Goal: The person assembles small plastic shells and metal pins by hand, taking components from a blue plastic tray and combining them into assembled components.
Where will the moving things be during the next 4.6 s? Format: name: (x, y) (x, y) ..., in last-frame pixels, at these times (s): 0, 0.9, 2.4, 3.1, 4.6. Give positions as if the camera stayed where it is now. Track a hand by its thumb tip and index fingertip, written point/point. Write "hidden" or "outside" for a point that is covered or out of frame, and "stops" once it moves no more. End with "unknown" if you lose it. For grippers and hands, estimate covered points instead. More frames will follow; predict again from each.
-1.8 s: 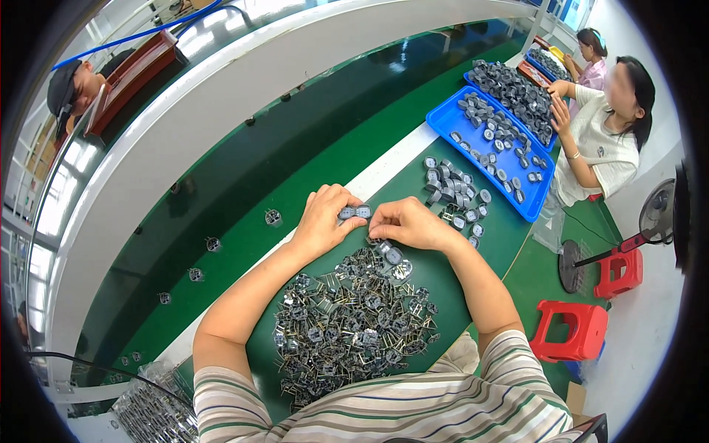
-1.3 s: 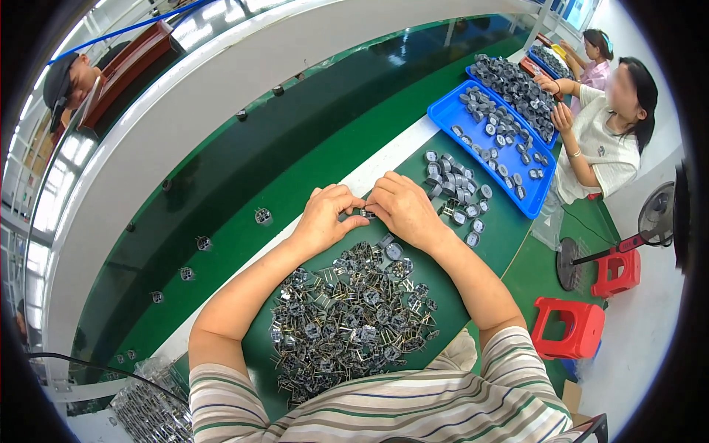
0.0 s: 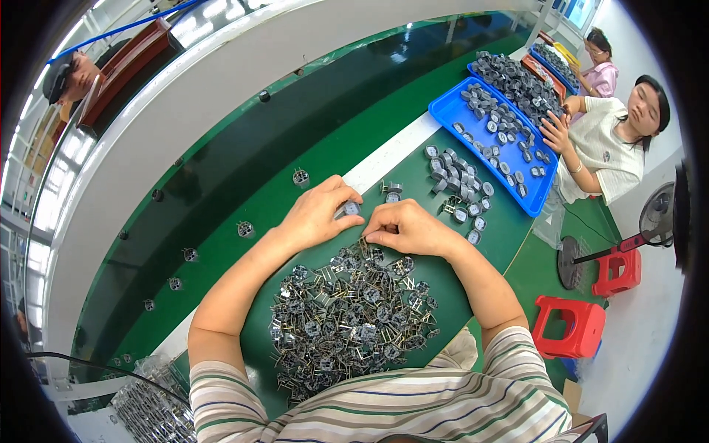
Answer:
gray plastic shell: (350, 208) (363, 216) (298, 189) stops
gray plastic shell: hidden hidden (379, 199) (371, 207) (363, 216)
metal pin insert: (363, 241) (363, 212) (298, 187) stops
left hand: (354, 223)/(356, 202) (369, 228)/(357, 209) (366, 222)/(356, 215) (371, 220)/(360, 204) (368, 235)/(365, 210)
right hand: (371, 242)/(367, 236) (369, 212)/(372, 208) (386, 200)/(391, 196) (372, 214)/(382, 208) (389, 200)/(392, 196)

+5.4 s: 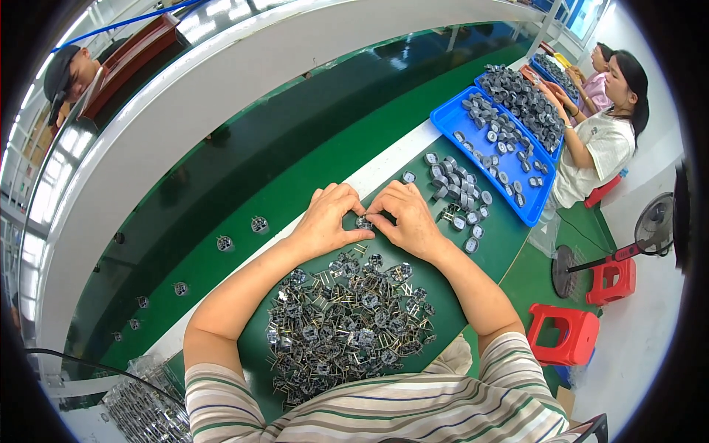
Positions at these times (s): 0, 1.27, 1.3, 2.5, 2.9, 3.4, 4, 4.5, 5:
gray plastic shell: (363, 223) (283, 200) stops
gray plastic shell: (340, 247) (340, 247) (340, 247) (361, 216) (363, 222) (359, 222) (362, 224) (362, 223) (313, 176)
metal pin insert: (363, 220) (262, 217) stops
metal pin insert: hidden hidden hidden (394, 212) (369, 216) (359, 220) (360, 222) (362, 222) (314, 175)
left hand: (368, 238)/(358, 215) (354, 212)/(356, 189) (360, 220)/(365, 198) (367, 228)/(359, 203) (369, 237)/(359, 212) (366, 237)/(355, 216) (368, 236)/(354, 217) (366, 237)/(356, 219) (324, 187)/(311, 154)
right hand: (372, 220)/(377, 217) (369, 251)/(369, 242) (370, 257)/(370, 249) (393, 212)/(397, 206) (375, 213)/(377, 208) (368, 217)/(372, 212) (372, 216)/(379, 215) (369, 222)/(374, 216) (414, 181)/(420, 155)

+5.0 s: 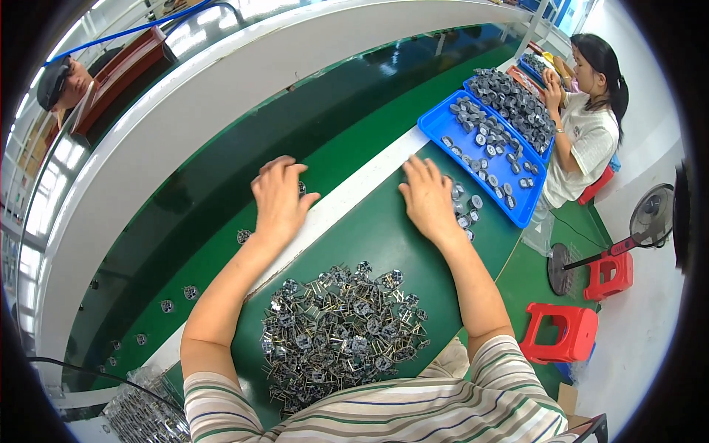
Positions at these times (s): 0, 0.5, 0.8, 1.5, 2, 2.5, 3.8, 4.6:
gray plastic shell: (300, 189) (283, 200) stops
gray plastic shell: hidden (347, 200) (342, 203) (353, 228) (354, 231) (354, 226) (251, 231) (251, 231)
gray plastic shell: hidden (345, 219) (337, 218) (340, 231) (339, 231) (333, 230) (341, 222) (349, 233)
metal pin insert: (300, 188) (283, 199) stops
metal pin insert: hidden hidden (354, 266) (372, 221) (354, 228) (354, 225) (251, 230) (251, 230)
metal pin insert: hidden hidden hidden hidden hidden hidden (348, 243) (371, 230)
left hand: (314, 198)/(300, 165) (353, 230)/(349, 215) (354, 225)/(350, 203) (362, 243)/(364, 216) (361, 244)/(352, 224) (363, 241)/(356, 222) (354, 238)/(347, 217) (360, 247)/(356, 224)
right hand: (404, 188)/(409, 162) (411, 207)/(395, 175) (363, 272)/(358, 259) (379, 216)/(383, 213) (364, 227)/(370, 224) (382, 204)/(383, 199) (362, 246)/(363, 240) (383, 230)/(377, 222)

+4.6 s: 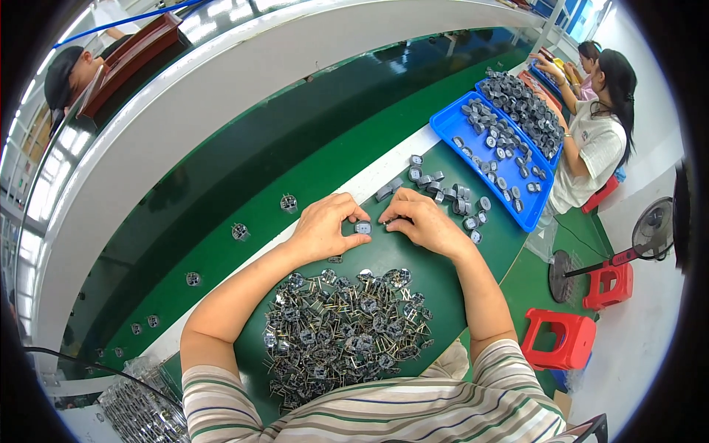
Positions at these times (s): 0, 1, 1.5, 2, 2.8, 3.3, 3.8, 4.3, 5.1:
gray plastic shell: (362, 227) (354, 212) (247, 254) stops
gray plastic shell: (383, 193) (383, 195) (369, 215) (372, 220) (364, 225) (364, 225) (362, 230) (365, 216) (302, 203)
metal pin insert: (387, 225) (355, 210) (247, 254) stops
metal pin insert: hidden hidden hidden hidden (388, 208) (379, 217) (362, 227) (366, 215) (303, 202)
left hand: (367, 244)/(364, 220) (360, 224)/(352, 205) (368, 226)/(362, 212) (360, 229)/(357, 218) (361, 235)/(365, 216) (369, 240)/(361, 218) (368, 243)/(360, 224) (371, 231)/(364, 214) (365, 250)/(361, 219)
right hand: (391, 227)/(385, 219) (389, 200)/(384, 187) (371, 221)/(370, 210) (373, 217)/(376, 212) (399, 211)/(399, 207) (383, 213)/(387, 210) (371, 224)/(374, 220) (410, 227)/(411, 202) (366, 240)/(371, 217)

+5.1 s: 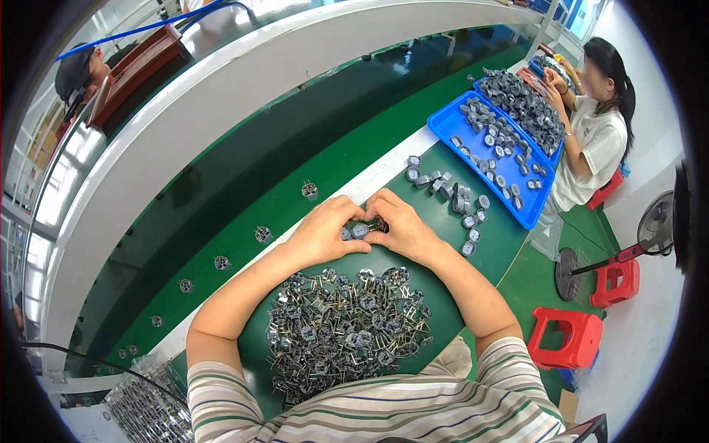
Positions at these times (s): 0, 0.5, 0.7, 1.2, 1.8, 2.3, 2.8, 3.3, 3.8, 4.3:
gray plastic shell: (345, 234) (351, 263) stops
gray plastic shell: (360, 230) (375, 215) (365, 222) (360, 218) (341, 212) (334, 214) (359, 222) (365, 225) stops
metal pin insert: hidden hidden hidden hidden hidden hidden (378, 217) (383, 214) (363, 225) (361, 227)
left hand: (366, 249)/(362, 220) (374, 248)/(368, 215) (370, 232)/(369, 214) (365, 222)/(362, 212) (341, 213)/(340, 210) (337, 226)/(343, 207) (358, 234)/(355, 215) (368, 246)/(363, 219) (368, 242)/(359, 221) (368, 240)/(358, 220)
right hand: (367, 240)/(371, 218) (376, 220)/(379, 206) (370, 223)/(369, 215) (376, 215)/(374, 210) (365, 240)/(362, 235) (363, 203)/(359, 197) (376, 211)/(379, 207) (383, 206)/(390, 204) (366, 224)/(373, 219) (368, 226)/(374, 220)

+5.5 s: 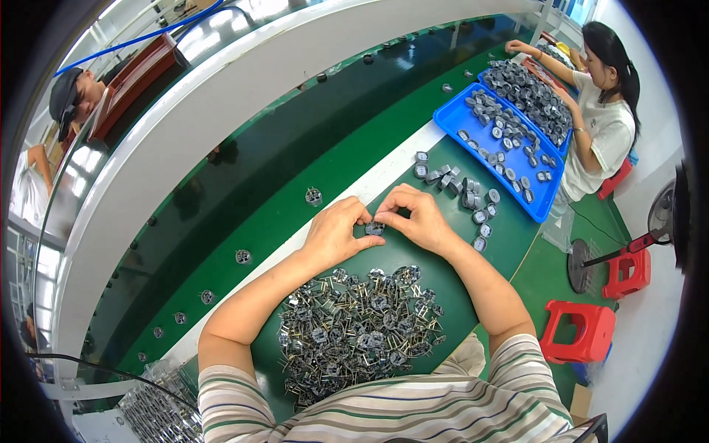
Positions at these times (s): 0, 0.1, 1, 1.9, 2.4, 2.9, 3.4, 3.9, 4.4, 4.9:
gray plastic shell: (373, 229) (373, 230) (339, 191) (304, 198) stops
gray plastic shell: hidden hidden hidden (376, 220) (381, 231) (379, 228) (379, 229) (318, 182) (308, 192) (308, 192)
gray plastic shell: hidden hidden hidden (358, 221) (364, 232) (361, 231) (350, 232) (338, 234) (357, 230) (371, 226)
metal pin insert: (377, 226) (373, 228) (339, 190) (304, 197) stops
metal pin insert: hidden hidden hidden (404, 250) (407, 199) (399, 217) (379, 227) (319, 181) (308, 191) (308, 191)
metal pin insert: hidden hidden hidden hidden (396, 236) (396, 236) (396, 236) (396, 238) (392, 225) (377, 223)
left hand: (380, 244)/(363, 224) (381, 243)/(363, 224) (339, 201)/(336, 185) (376, 232)/(370, 207) (382, 241)/(379, 222) (381, 241)/(375, 222) (382, 243)/(374, 224) (323, 190)/(315, 178) (351, 241)/(370, 227) (374, 240)/(366, 221)
right hand: (379, 216)/(385, 214) (375, 222)/(382, 219) (406, 175)/(414, 148) (403, 245)/(402, 242) (412, 196)/(413, 192) (403, 210)/(407, 207) (383, 226)/(389, 220) (391, 237)/(390, 229) (391, 220)/(393, 212) (382, 218)/(383, 213)

